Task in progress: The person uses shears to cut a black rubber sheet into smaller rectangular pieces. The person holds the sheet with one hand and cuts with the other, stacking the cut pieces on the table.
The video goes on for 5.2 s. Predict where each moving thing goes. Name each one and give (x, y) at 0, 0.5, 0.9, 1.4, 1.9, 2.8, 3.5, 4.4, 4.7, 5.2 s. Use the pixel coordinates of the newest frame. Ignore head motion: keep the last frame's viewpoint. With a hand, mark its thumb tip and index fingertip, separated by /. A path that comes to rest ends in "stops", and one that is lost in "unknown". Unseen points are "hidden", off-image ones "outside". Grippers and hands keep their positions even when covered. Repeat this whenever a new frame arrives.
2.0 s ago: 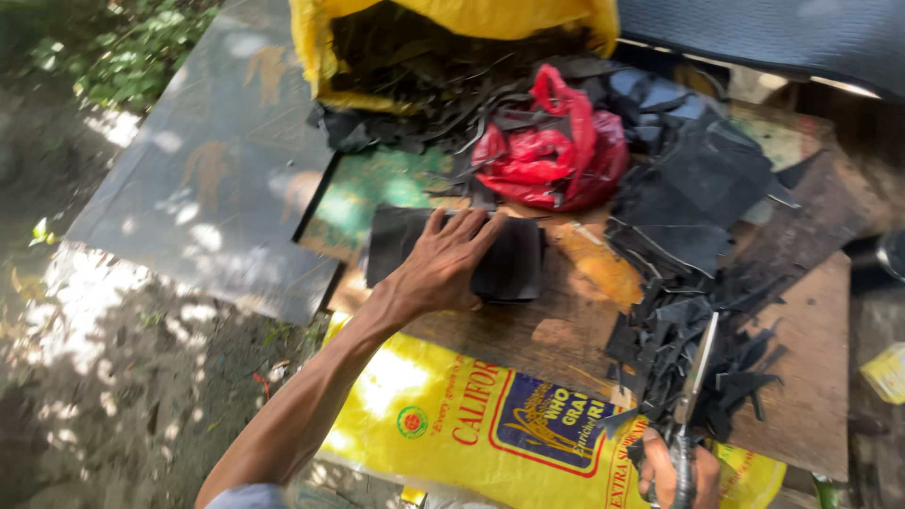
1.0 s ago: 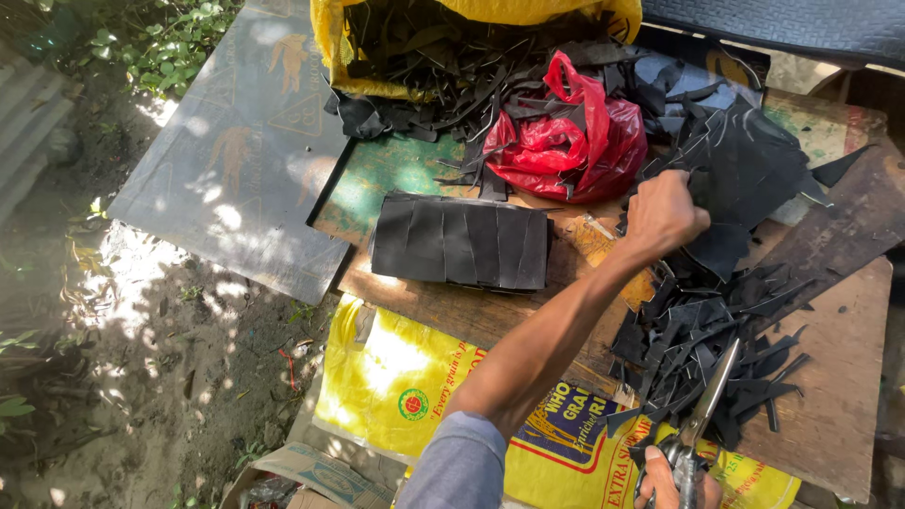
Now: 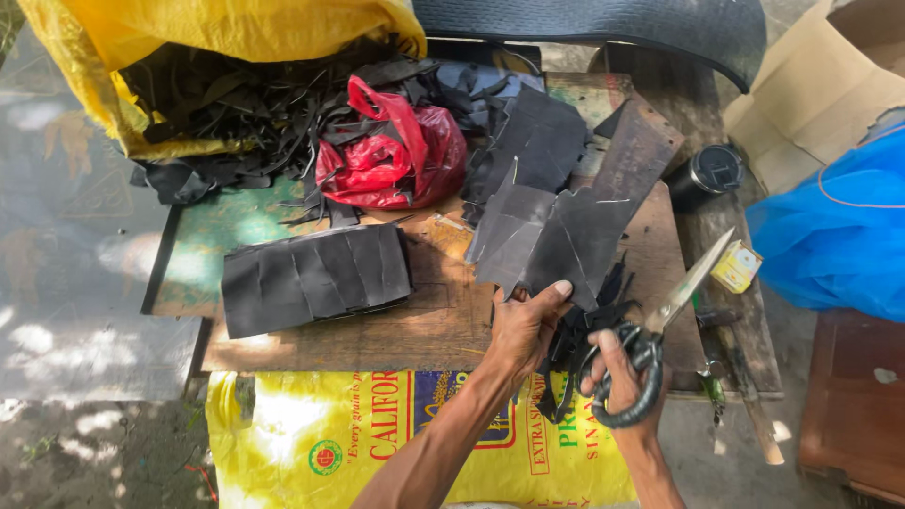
large black-handled shears: (653, 325) (663, 303) (666, 317) (588, 353) (587, 350) (583, 356) (585, 361) (607, 361) (631, 381) (582, 401)
black rubber sheet with chalk lines: (549, 243) (556, 240) (591, 221) (542, 216) (542, 225) (537, 232) (540, 234) (577, 247) (527, 220) (501, 241)
left hand: (565, 286)/(559, 259) (568, 284)/(562, 264) (564, 276)/(544, 252) (568, 259)/(551, 247) (580, 269)/(559, 253) (573, 268)/(549, 251) (580, 272)/(562, 259) (607, 293)/(594, 276) (515, 281)/(513, 268) (513, 291)/(508, 274)
right hand: (608, 336)/(596, 342) (613, 311)/(606, 318) (614, 331)/(606, 339) (550, 382)/(554, 375) (555, 371)/(562, 376) (543, 383)/(555, 373) (562, 378)/(560, 396) (578, 373)/(570, 385) (589, 396)/(584, 420) (547, 423)/(552, 433)

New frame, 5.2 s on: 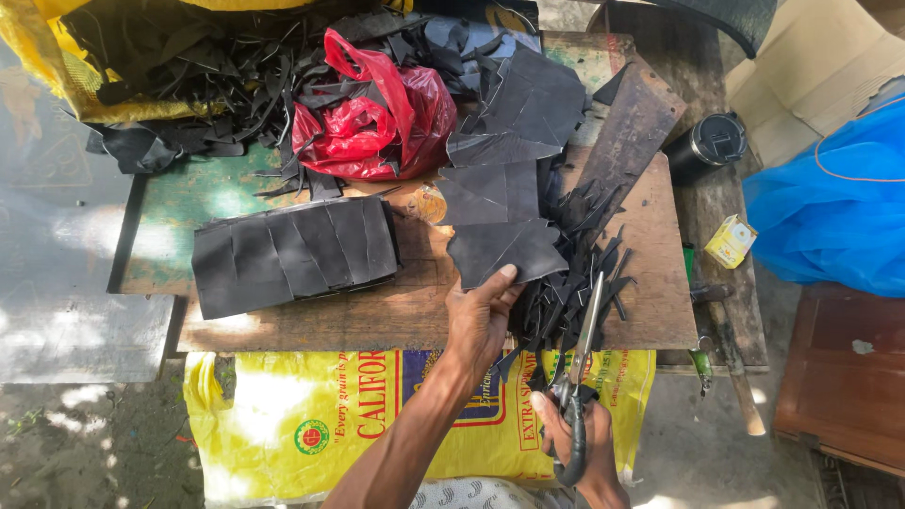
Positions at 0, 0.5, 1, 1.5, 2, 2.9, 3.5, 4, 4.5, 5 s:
large black-handled shears: (574, 379) (564, 376) (565, 355) (566, 356) (569, 361) (563, 375) (608, 336) (595, 364) (640, 317) (605, 357)
black rubber sheet with chalk lines: (498, 215) (511, 220) (517, 234) (517, 235) (516, 234) (522, 264) (521, 283) (519, 285) (535, 317) (518, 306)
left hand: (508, 268)/(503, 249) (538, 283)/(527, 262) (551, 294)/(542, 274) (549, 293)/(538, 272) (544, 297)/(534, 275) (539, 326)/(534, 311) (477, 319)/(492, 317) (491, 303)/(500, 267) (494, 344)/(510, 319) (491, 300)/(499, 280)
right hand: (538, 400)/(542, 410) (531, 400)/(537, 404) (535, 369)/(538, 376) (540, 376)/(541, 391) (546, 386)/(549, 409) (542, 397)/(544, 426) (566, 364)/(569, 387) (562, 384)/(552, 385) (573, 358)/(571, 365) (574, 379)/(575, 386)

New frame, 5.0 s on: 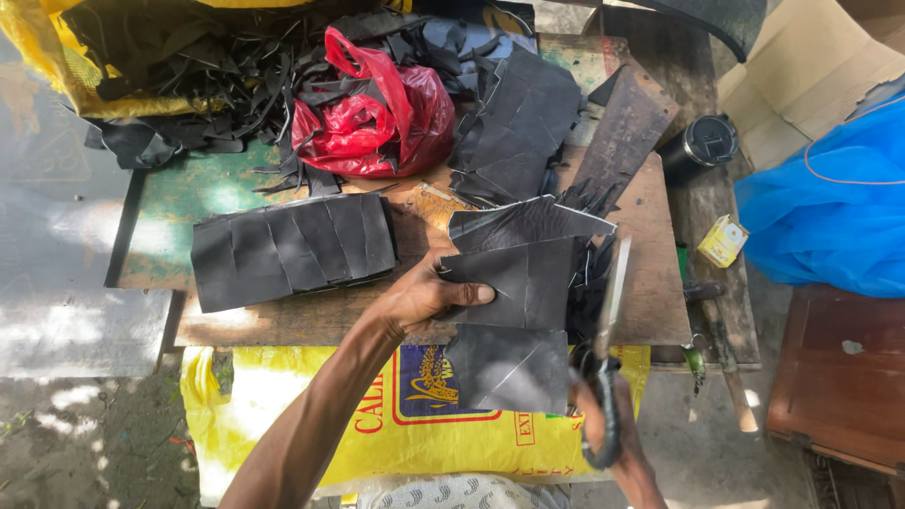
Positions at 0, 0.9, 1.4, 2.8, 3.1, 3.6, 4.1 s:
large black-handled shears: (601, 353) (574, 388) (574, 389) (574, 382) (583, 371) (579, 376) (655, 278)
black rubber sheet with chalk lines: (516, 301) (518, 306) (517, 307) (517, 325) (523, 348) (518, 358) (505, 289)
left hand: (489, 296)/(498, 276) (492, 295)/(492, 290) (497, 297)/(501, 289) (501, 308)/(503, 285) (506, 324)/(503, 303) (504, 330)/(512, 303) (525, 267)/(548, 225)
right hand: (570, 375)/(571, 383) (546, 403)/(545, 415) (544, 406)/(552, 423) (548, 409)/(551, 411) (556, 395)/(566, 380) (557, 393)/(546, 395) (602, 298)/(607, 307)

